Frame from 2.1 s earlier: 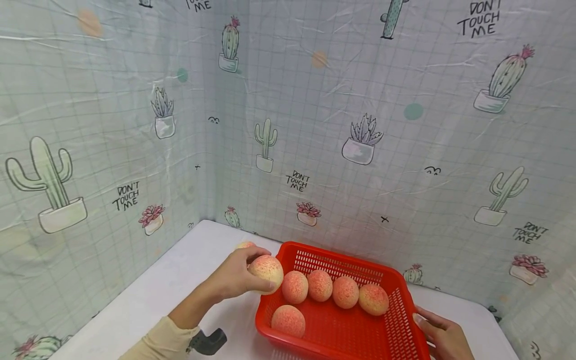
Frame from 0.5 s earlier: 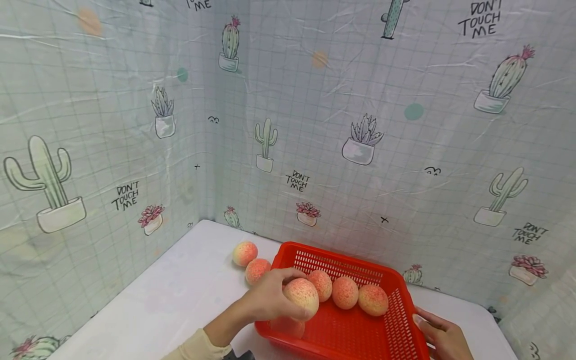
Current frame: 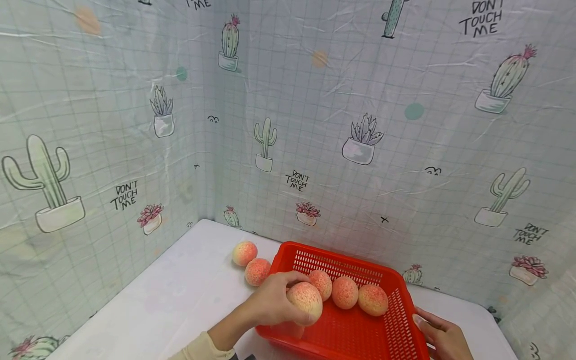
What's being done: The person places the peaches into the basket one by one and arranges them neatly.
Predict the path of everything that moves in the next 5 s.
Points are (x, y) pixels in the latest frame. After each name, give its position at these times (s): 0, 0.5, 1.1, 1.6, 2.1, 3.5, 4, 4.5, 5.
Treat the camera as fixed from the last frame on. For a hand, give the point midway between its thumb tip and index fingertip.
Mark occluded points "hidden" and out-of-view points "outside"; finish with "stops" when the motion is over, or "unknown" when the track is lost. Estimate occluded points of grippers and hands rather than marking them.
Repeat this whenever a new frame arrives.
yellow-pink speckled peach: (305, 302) (308, 303) (313, 304) (316, 304) (317, 303) (318, 304) stops
left hand: (312, 303) (315, 304) (319, 305) (322, 306) (321, 303) (321, 304) stops

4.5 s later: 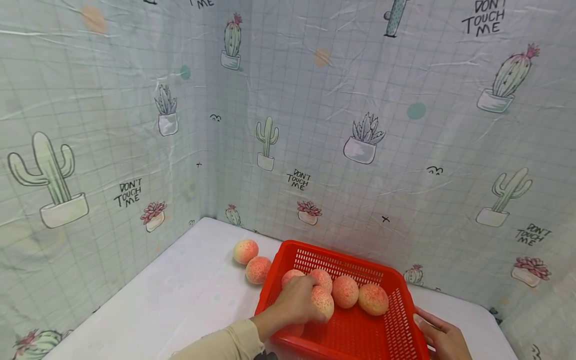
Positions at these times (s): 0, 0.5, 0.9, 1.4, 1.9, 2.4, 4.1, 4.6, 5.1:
left hand: (322, 305) (324, 305) (323, 307) (321, 313) (320, 316) (320, 317) (265, 260) (260, 265) (260, 268)

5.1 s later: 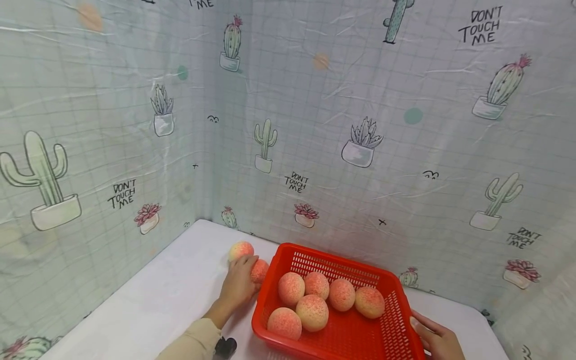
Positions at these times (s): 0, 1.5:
pink speckled peach: (257, 272) (262, 256)
left hand: (257, 272) (263, 255)

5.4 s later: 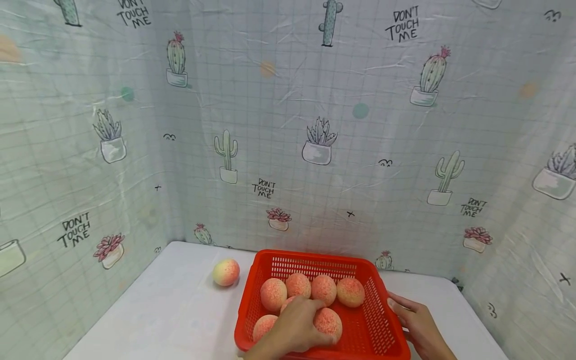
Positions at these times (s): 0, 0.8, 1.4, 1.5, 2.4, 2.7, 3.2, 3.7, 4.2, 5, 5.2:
pink speckled peach: (327, 326) (321, 338) stops
pink and pale yellow peach: (227, 272) (227, 272) (227, 272) (227, 272) (227, 271) (227, 272) (228, 270) (226, 269) (228, 264) (239, 253) (245, 252)
left hand: (331, 328) (323, 333) (310, 307) (304, 300) (233, 271) (231, 272) (230, 272) (227, 270) (229, 264) (241, 253) (248, 252)

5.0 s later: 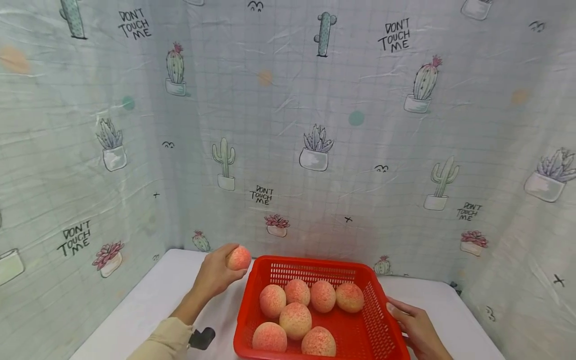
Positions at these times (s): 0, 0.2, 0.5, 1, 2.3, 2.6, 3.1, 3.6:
pink and pale yellow peach: (238, 259) (243, 258) (258, 258) (282, 263) (339, 293) (340, 298) (339, 308) (341, 311)
left hand: (239, 258) (246, 258) (261, 259) (286, 264) (344, 294) (344, 300) (343, 311) (344, 315)

